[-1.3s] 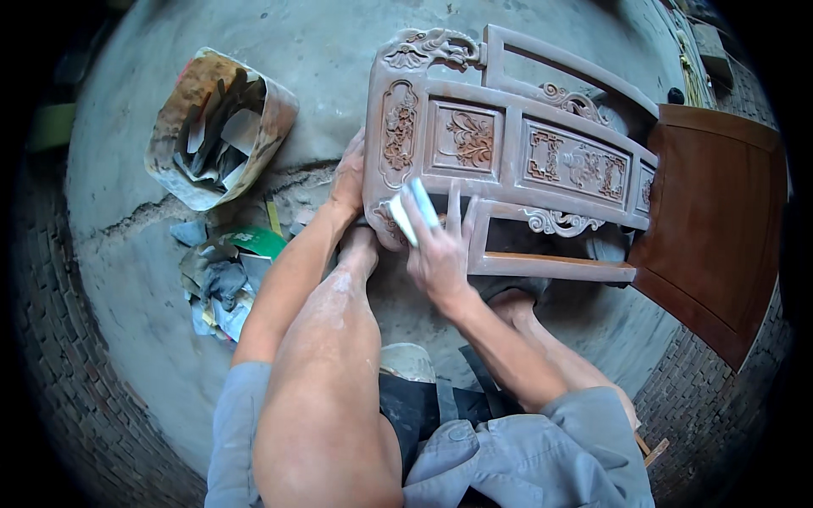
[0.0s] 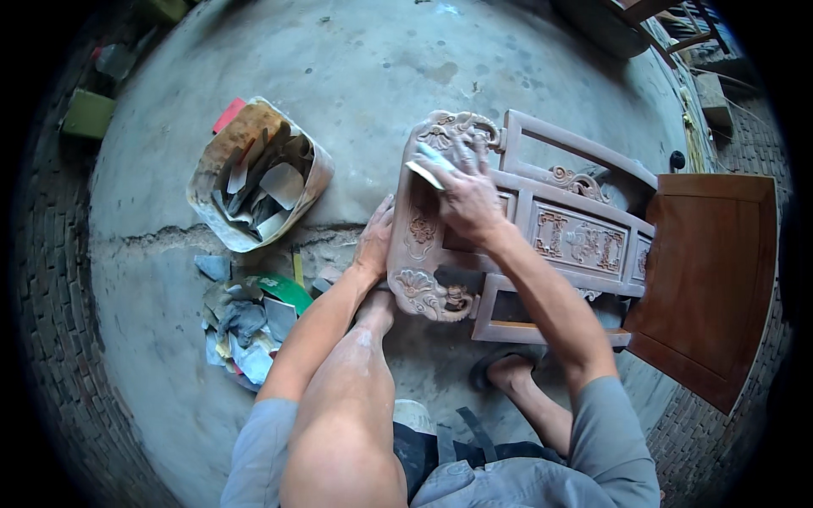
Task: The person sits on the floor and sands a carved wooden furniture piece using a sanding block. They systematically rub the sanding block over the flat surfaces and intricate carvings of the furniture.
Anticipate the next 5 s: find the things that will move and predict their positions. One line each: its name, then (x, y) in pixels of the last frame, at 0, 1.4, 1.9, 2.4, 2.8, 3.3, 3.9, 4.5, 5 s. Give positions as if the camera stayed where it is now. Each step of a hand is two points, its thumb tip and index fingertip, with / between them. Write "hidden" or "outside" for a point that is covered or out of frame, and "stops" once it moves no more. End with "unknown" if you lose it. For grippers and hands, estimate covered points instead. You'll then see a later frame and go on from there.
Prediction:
folded white and blue sanding pad: (429, 166) (399, 221) (445, 303) (408, 264) (412, 275) (443, 255) (419, 271) (419, 248) (402, 237)
left hand: (419, 238)/(418, 200) (416, 238)/(421, 208) (413, 238)/(417, 205) (413, 239)/(418, 211) (412, 238)/(418, 209) (414, 236)/(417, 205) (412, 234)/(417, 207) (418, 237)/(423, 211) (417, 244)/(422, 222)
right hand: (446, 189)/(422, 158) (420, 280)/(398, 245) (451, 313)/(436, 281) (408, 278)/(410, 244) (419, 285)/(412, 256) (453, 261)/(427, 249) (423, 286)/(418, 252) (434, 263)/(431, 220) (400, 249)/(413, 215)

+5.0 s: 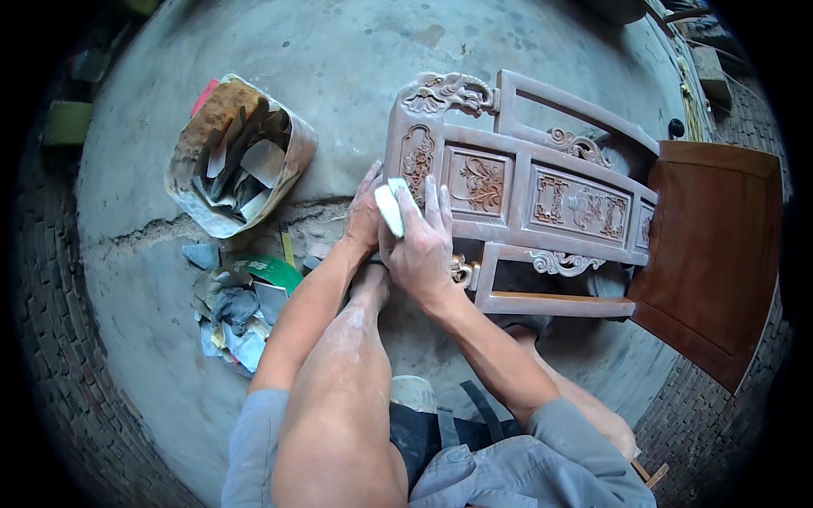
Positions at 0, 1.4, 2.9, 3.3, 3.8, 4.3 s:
folded white and blue sanding pad: (393, 206) (440, 215) (507, 234) (500, 233) (496, 178) (515, 168)
left hand: (410, 213)/(415, 189) (407, 209)/(412, 177) stops
right hand: (391, 219)/(403, 182) (455, 241)/(445, 200) (510, 241)/(489, 221) (503, 246)/(504, 216) (503, 211)/(509, 171) (528, 179)/(501, 157)

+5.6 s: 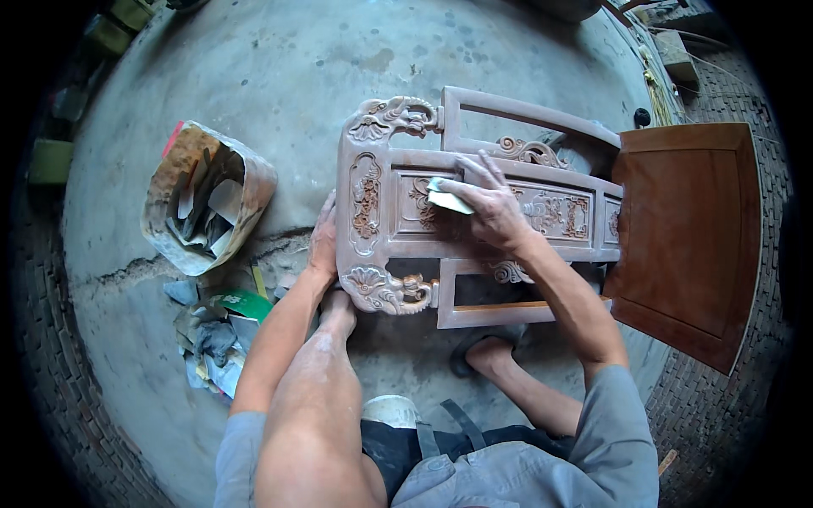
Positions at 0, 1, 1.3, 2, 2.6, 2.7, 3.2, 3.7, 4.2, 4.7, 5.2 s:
folded white and blue sanding pad: (447, 196) (445, 222) (445, 217) (443, 217) (448, 245) (438, 236) (451, 249) (404, 238) (397, 232) (387, 183) (502, 170)
left hand: (367, 236)/(364, 202) (370, 238)/(364, 202) (370, 238)/(363, 201) (366, 237)/(363, 202) (367, 236)/(366, 202) (368, 236)/(367, 202) (368, 237)/(365, 203) (368, 235)/(365, 200) (369, 235)/(365, 200) (368, 233)/(363, 197) (350, 242)/(343, 216)
right hand: (470, 200)/(442, 182) (460, 238)/(451, 200) (457, 235)/(448, 200) (452, 230)/(434, 196) (457, 257)/(444, 226) (454, 258)/(441, 224) (462, 259)/(449, 230) (437, 253)/(409, 229) (411, 246)/(406, 205) (403, 210)/(390, 164) (508, 188)/(510, 156)

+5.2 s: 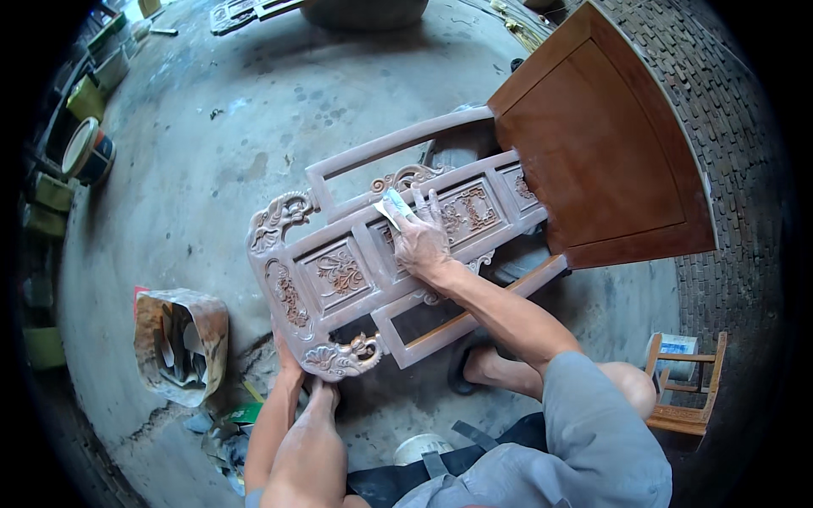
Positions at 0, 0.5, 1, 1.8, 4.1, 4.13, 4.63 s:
folded white and blue sanding pad: (393, 207) (435, 183) (412, 181) (405, 181) (434, 129) (424, 136) (459, 119)
left hand: (312, 328)/(296, 309) (309, 337)/(292, 322) (309, 336)/(294, 321) (313, 329)/(294, 311) (305, 333)/(289, 319) (304, 332)/(288, 318) (300, 335)/(282, 320)
right hand: (407, 219)/(393, 191) (446, 195)/(420, 177) (429, 194)/(407, 172) (422, 195)/(389, 180) (416, 151)/(408, 133) (404, 157)/(397, 139) (466, 124)/(463, 118)

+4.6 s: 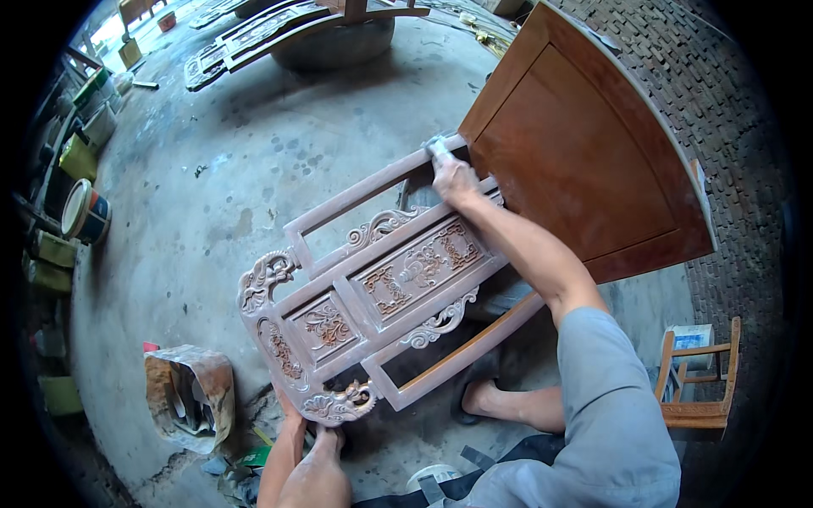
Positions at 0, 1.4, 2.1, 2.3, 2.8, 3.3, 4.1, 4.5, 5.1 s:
folded white and blue sanding pad: (437, 149) (344, 202) (460, 144) (444, 151) (298, 237) (305, 271) (269, 267) (305, 252) (297, 256)
left hand: (307, 378)/(289, 364) (320, 373)/(300, 354) (311, 373)/(295, 359) (311, 374)/(296, 361) (320, 365)/(301, 346) (321, 366)/(300, 343) stops
right hand: (444, 153)/(441, 146) (361, 213)/(340, 198) (444, 154)/(444, 143) (435, 163)/(435, 144) (311, 255)/(293, 232) (312, 283)/(292, 257) (287, 269)/(263, 258) (321, 245)/(287, 247) (311, 254)/(288, 247)

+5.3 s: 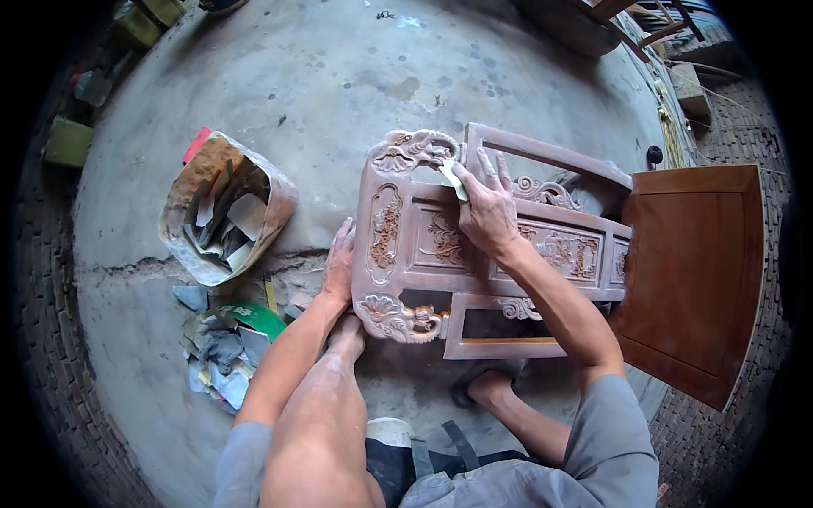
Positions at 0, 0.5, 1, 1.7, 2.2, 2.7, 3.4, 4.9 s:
folded white and blue sanding pad: (455, 178) (438, 174) (421, 178) (410, 150) (405, 167) (382, 137) (398, 160) (380, 161)
right hand: (467, 188)/(454, 159) (454, 198)/(430, 174) (420, 190)/(420, 156) (404, 172)/(409, 137) (401, 182)/(399, 151) (396, 151)/(378, 133) (416, 178)/(391, 158) (406, 170)/(378, 153)

